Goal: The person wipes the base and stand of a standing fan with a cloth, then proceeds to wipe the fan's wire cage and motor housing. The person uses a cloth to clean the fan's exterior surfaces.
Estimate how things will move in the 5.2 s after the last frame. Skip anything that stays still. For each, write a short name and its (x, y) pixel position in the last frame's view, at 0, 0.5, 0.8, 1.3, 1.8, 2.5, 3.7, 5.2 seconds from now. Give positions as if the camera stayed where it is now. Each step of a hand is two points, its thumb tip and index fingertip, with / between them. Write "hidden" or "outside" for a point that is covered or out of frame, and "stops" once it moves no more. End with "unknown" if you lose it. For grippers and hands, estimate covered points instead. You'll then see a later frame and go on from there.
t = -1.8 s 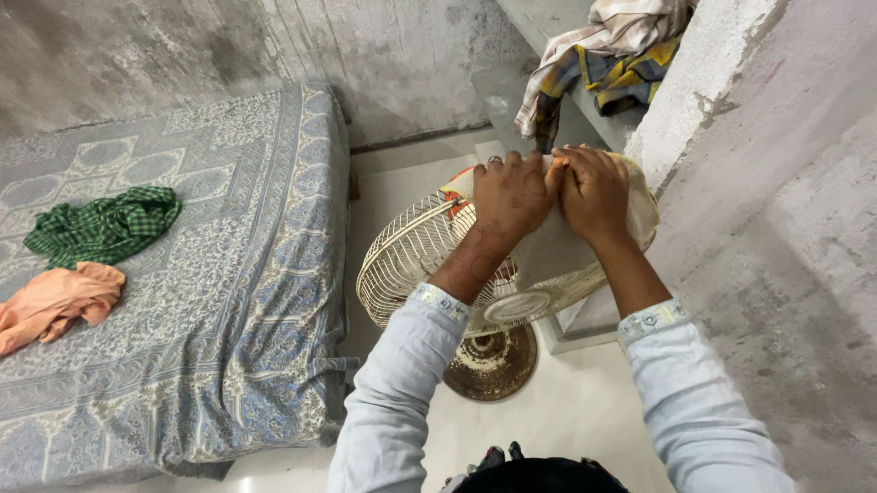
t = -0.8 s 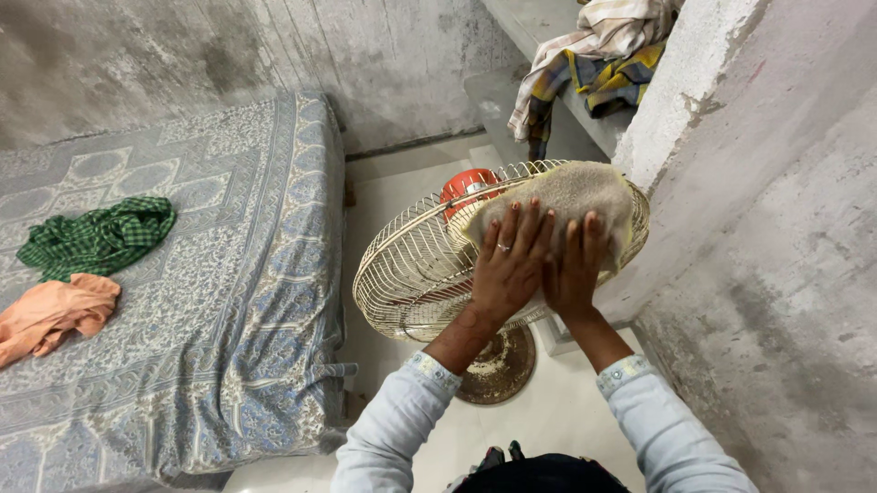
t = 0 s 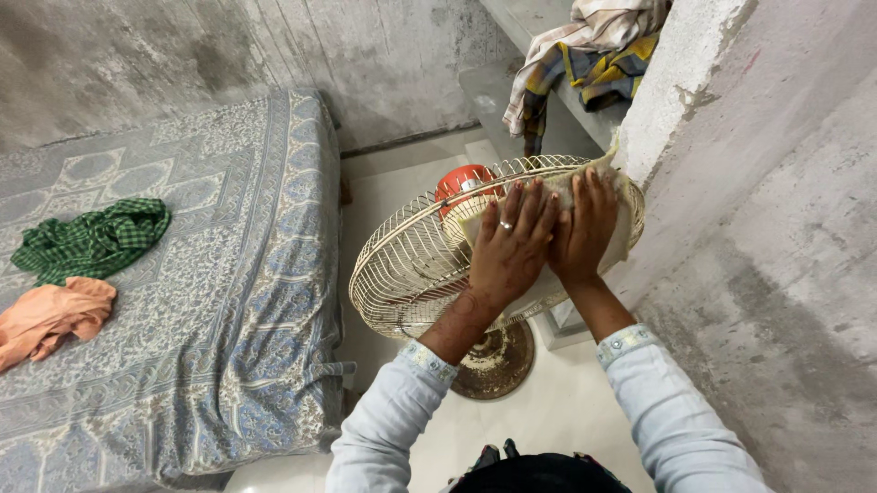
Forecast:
beige cleaning cloth: (555, 236) (577, 237) (610, 224) (623, 220) (603, 261) (552, 336) (535, 232) (532, 245)
left hand: (542, 238)/(550, 197) (573, 257)/(589, 229) (619, 234)/(634, 201) (629, 243)/(644, 208) (582, 286)/(605, 259) (544, 330)/(548, 316) (531, 162)/(504, 171) (527, 196)/(508, 159)
right hand: (565, 210)/(579, 179) (586, 230)/(611, 209) (652, 204)/(659, 188) (646, 211)/(647, 193) (605, 263)/(620, 247) (570, 314)/(564, 293) (525, 165)/(528, 154) (536, 178)/(536, 146)

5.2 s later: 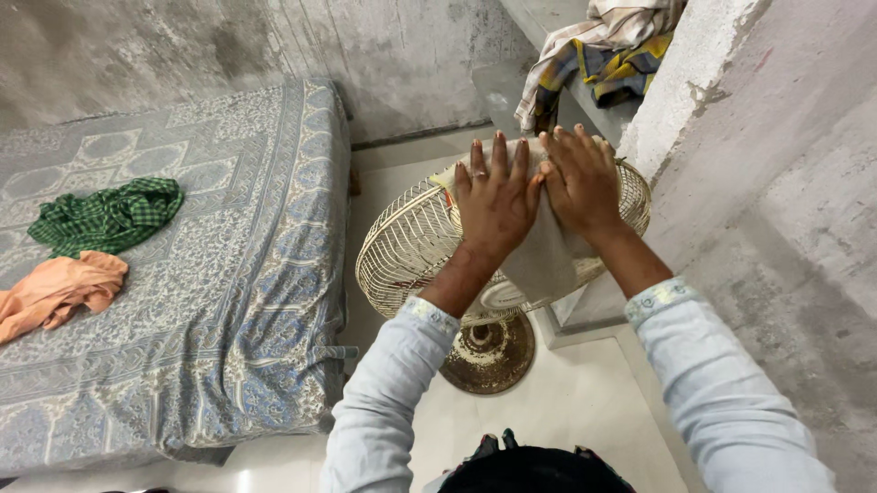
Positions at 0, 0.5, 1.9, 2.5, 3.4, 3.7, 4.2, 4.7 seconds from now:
left hand: (537, 181)/(520, 144) (533, 154)/(506, 160) (522, 147)/(505, 163) (520, 144)/(500, 168) (520, 144)/(502, 169) (518, 147)/(499, 166) (518, 147)/(505, 163) (505, 147)/(500, 148)
right hand: (547, 164)/(548, 133) (543, 148)/(538, 145) (534, 147)/(533, 158) (531, 143)/(543, 160) (528, 140)/(537, 159) (525, 146)/(539, 165) (522, 144)/(541, 167) (533, 138)/(546, 154)

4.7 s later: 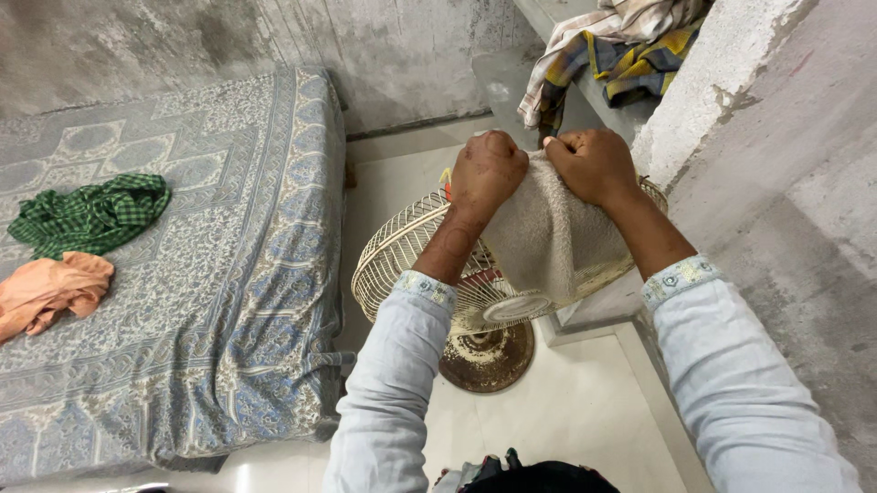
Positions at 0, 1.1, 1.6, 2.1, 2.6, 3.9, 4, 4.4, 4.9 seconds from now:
left hand: (516, 151)/(511, 151) (551, 152)/(524, 172) (558, 155)/(523, 184) (559, 156)/(519, 177) (557, 156)/(525, 183) (552, 148)/(519, 171) (552, 150)/(522, 168) (544, 146)/(523, 161) (545, 150)/(516, 173)
right hand: (548, 142)/(560, 158) (538, 157)/(543, 166) (541, 164)/(541, 161) (543, 146)/(555, 152) (540, 161)/(545, 166) (546, 138)/(557, 149) (550, 134)/(560, 147) (554, 139)/(575, 157) (555, 148)/(552, 157)

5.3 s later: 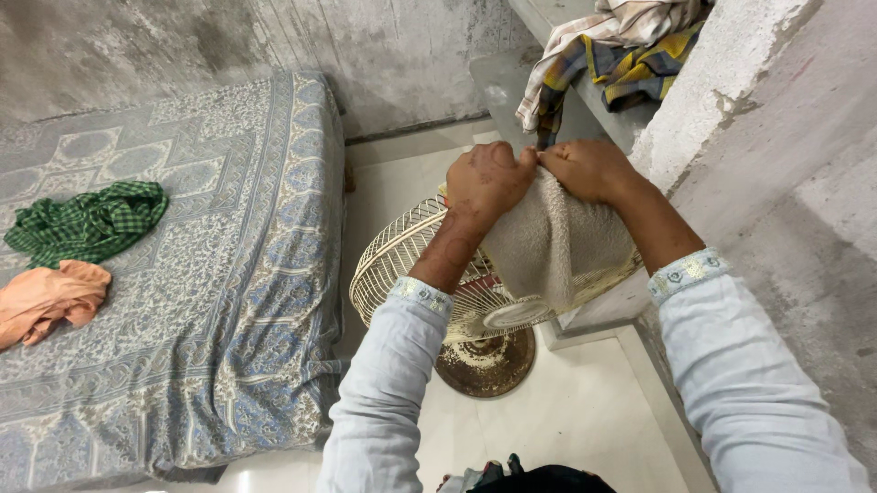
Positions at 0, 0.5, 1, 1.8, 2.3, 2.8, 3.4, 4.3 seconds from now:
beige cleaning cloth: (552, 233) (551, 226) (551, 226) (551, 236) (553, 243) (553, 241) (557, 232) (559, 250)
left hand: (528, 149)/(507, 166) (487, 139)/(506, 117) (501, 155)/(495, 148) (550, 168)/(544, 157) (569, 190)/(528, 179) (560, 184)/(548, 165) (569, 229)/(568, 184) (556, 260)/(569, 224)
right hand: (544, 156)/(551, 170) (537, 154)/(546, 162) (536, 157)/(548, 169) (545, 161)/(554, 174) (545, 167)/(556, 173) (565, 181)/(568, 161) (574, 226)/(590, 189) (555, 266)/(578, 232)

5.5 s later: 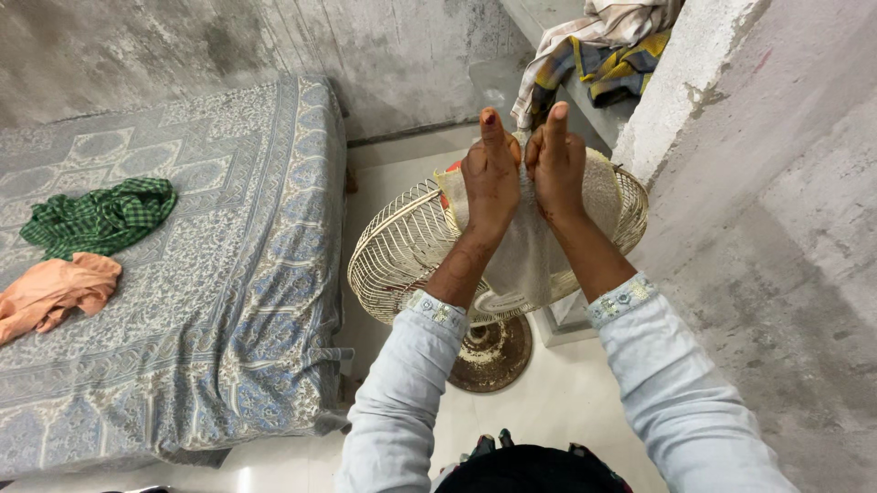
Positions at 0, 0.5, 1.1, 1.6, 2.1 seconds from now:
left hand: (487, 115)/(507, 170) (507, 121)/(517, 156) (501, 126)/(517, 173) stops
right hand: (566, 111)/(541, 162) (546, 120)/(533, 168) (541, 125)/(532, 172) stops

